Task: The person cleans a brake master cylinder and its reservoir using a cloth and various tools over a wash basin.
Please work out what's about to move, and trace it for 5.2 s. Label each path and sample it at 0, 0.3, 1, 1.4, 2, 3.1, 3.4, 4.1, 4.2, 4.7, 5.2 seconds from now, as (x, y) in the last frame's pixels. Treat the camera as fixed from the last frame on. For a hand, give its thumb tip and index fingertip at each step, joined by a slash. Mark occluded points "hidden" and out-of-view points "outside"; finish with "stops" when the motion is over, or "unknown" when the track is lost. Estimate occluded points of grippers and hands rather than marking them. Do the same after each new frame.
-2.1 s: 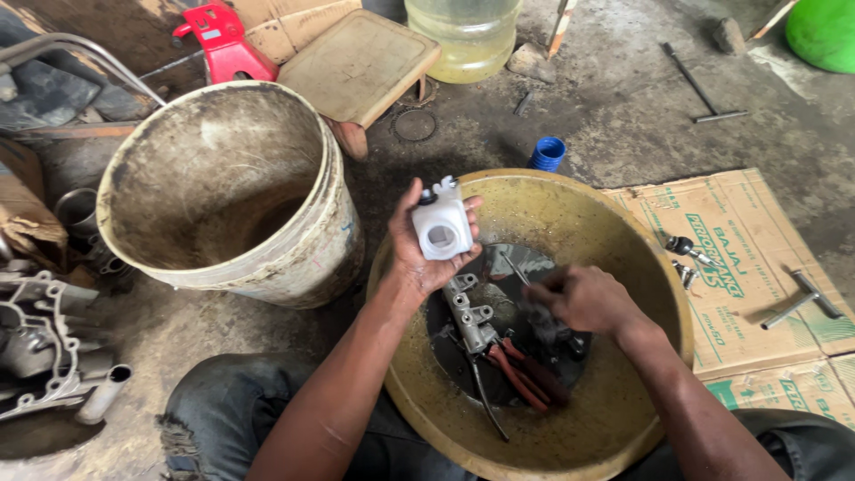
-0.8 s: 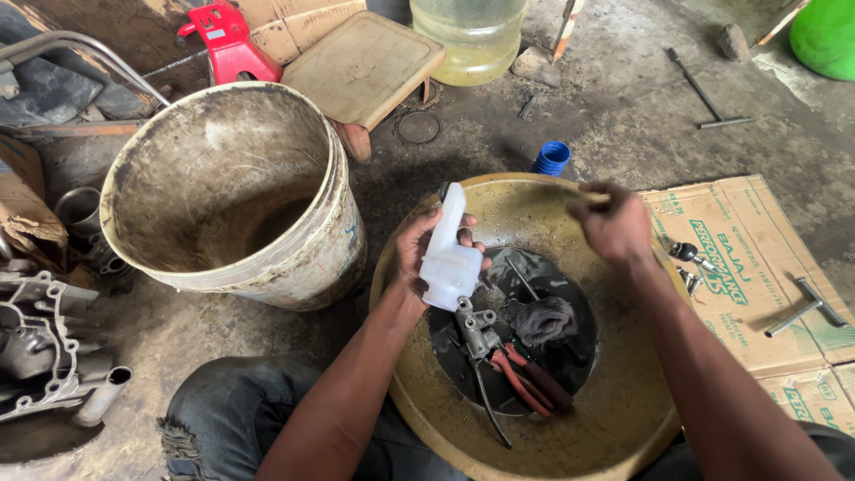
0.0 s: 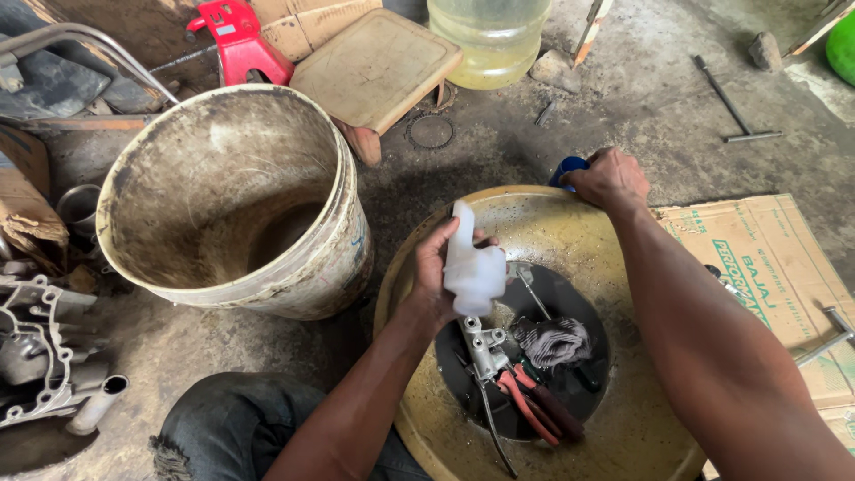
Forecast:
white plastic brake fluid reservoir: (472, 267) (501, 237) (479, 276) (470, 271) (474, 267) (503, 278) (514, 290) (512, 294) (517, 297) (508, 293) (501, 295)
blue ribbed plastic cup: (568, 172) (609, 152) (528, 348) (518, 358) (555, 353) stops
dark grey cloth: (553, 342) (553, 342) (553, 342) (553, 342) (541, 350) (524, 346) (525, 349) (522, 352) (519, 355) (519, 355) (519, 363)
left hand: (453, 216)/(480, 231) (462, 219)/(491, 225) (484, 232)/(492, 241) (472, 232)/(487, 234) (467, 228)/(482, 229) (497, 238)/(516, 252) (514, 253)/(518, 261) (506, 252)/(514, 266) (513, 255)/(520, 264) (499, 250)/(505, 259) (505, 252)/(510, 265)
right hand: (563, 182)/(589, 170) (609, 149)/(646, 131) (542, 331)/(537, 291) (525, 343)/(523, 291) (534, 371)/(533, 353) (540, 331)/(536, 304) (528, 370)/(527, 329) (535, 362)/(530, 317) (542, 359)/(527, 319) (537, 368)/(534, 311) (541, 362)/(516, 330)

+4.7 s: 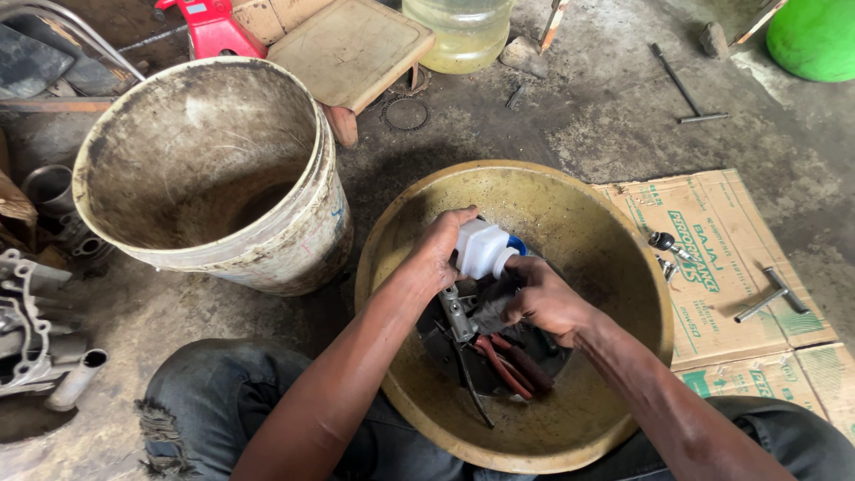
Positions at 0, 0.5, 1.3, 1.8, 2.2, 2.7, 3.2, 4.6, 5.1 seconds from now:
white plastic brake fluid reservoir: (484, 250) (478, 251) (471, 231) (435, 210) (453, 221) (477, 243) (473, 252) (462, 235) (456, 236)
blue ribbed plastic cup: (516, 247) (516, 247) (516, 247) (516, 247) (509, 261) (564, 312) (541, 332) (581, 287) (582, 292)
dark grey cloth: (494, 305) (493, 308) (492, 294) (556, 329) (553, 336) stops
left hand: (475, 208)/(482, 220) (481, 209)/(485, 224) (468, 192)/(473, 197) (409, 165)/(470, 166) (445, 183)/(469, 182) (470, 215)/(491, 236) (464, 226)/(485, 246) (444, 223)/(479, 215) (437, 223)/(474, 222)
right hand: (510, 314)/(507, 266) (513, 307)/(491, 280) (494, 290)/(486, 271) (549, 273)/(555, 273) (488, 282)/(526, 231) (527, 299)/(546, 267) (498, 298)/(534, 262) (549, 290)/(558, 251) (549, 289)/(556, 252)

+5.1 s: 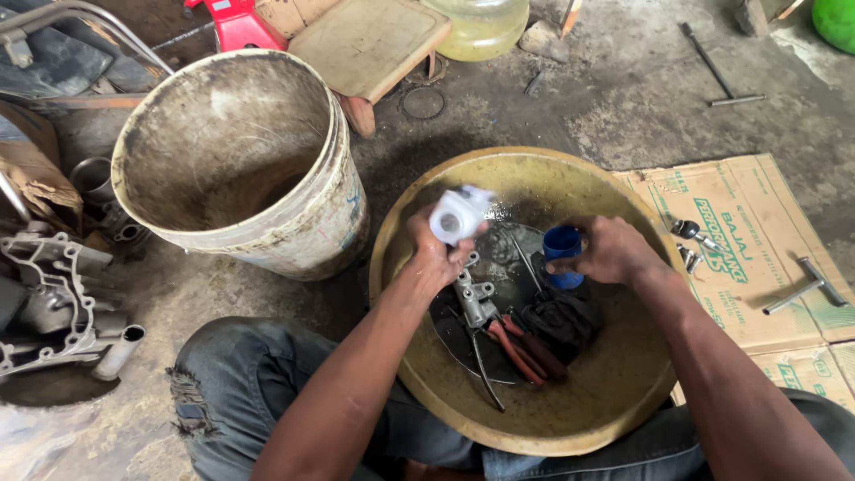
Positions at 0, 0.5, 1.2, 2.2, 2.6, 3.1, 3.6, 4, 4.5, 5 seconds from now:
white plastic brake fluid reservoir: (458, 215) (471, 221) (468, 217) (525, 182) (489, 182) (502, 238) (488, 210) (489, 198) (485, 184) (476, 231)
blue ribbed plastic cup: (562, 257) (562, 252) (565, 254) (522, 260) (544, 265) (587, 239) (580, 230) (576, 258) stops
left hand: (439, 203)/(476, 201) (445, 201)/(485, 211) (449, 205)/(488, 207) (527, 224)/(543, 151) (488, 192)/(491, 163) (506, 212)/(519, 222) (490, 186)/(487, 189) (487, 210)/(478, 179) (491, 188)/(479, 161) (490, 195)/(477, 204)
right hand: (550, 267)/(559, 232) (553, 267)/(560, 231) (552, 268)/(562, 230) (509, 279)/(517, 242) (530, 278)/(532, 241) (534, 258)/(580, 233) (531, 246)/(564, 221) (536, 271)/(558, 238) (542, 271)/(557, 231) (548, 261)/(549, 206)

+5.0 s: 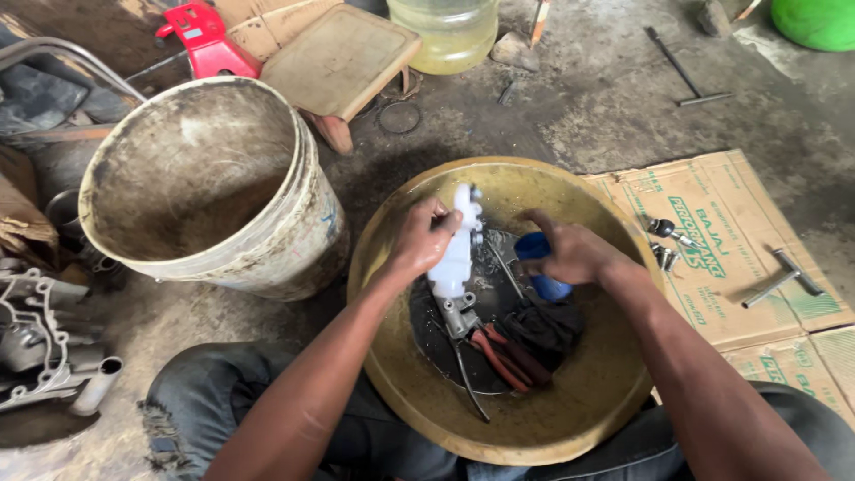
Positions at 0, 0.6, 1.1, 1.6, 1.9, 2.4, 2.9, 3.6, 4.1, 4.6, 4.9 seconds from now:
white plastic brake fluid reservoir: (456, 247) (458, 217) (597, 144) (630, 205) (648, 201) (661, 189) (649, 180) stops
blue ribbed plastic cup: (542, 266) (563, 278) (594, 284) (577, 237) (593, 229) (575, 226) (611, 223) (502, 314) stops
dark grey cloth: (545, 326) (545, 326) (545, 326) (545, 326) (545, 326) (545, 326) (545, 326) (561, 314) (539, 301) (516, 264) (493, 273)
metal brake master cylinder: (457, 314) (457, 314) (457, 314) (457, 314) (457, 314) (457, 314) (457, 314) (457, 257) (437, 252) (426, 255) (426, 254)
left hand: (461, 212)/(449, 222) (477, 201)/(465, 181) (628, 149)/(615, 119) (670, 194)/(678, 150) (675, 202)/(687, 162) (672, 173)/(657, 187) (481, 231)/(478, 211) (455, 266)/(458, 247) (421, 228)/(450, 237) (415, 221)/(438, 236) (415, 221)/(438, 236)
right hand: (522, 274)/(520, 219) (519, 285)/(512, 246) (515, 288)/(526, 258) (509, 274)/(511, 243) (508, 272)/(511, 241) (507, 265)/(509, 234) (527, 235)/(545, 205) (530, 309)/(537, 284) (546, 316)/(519, 293) (523, 280)/(515, 249) (511, 324)/(504, 298)

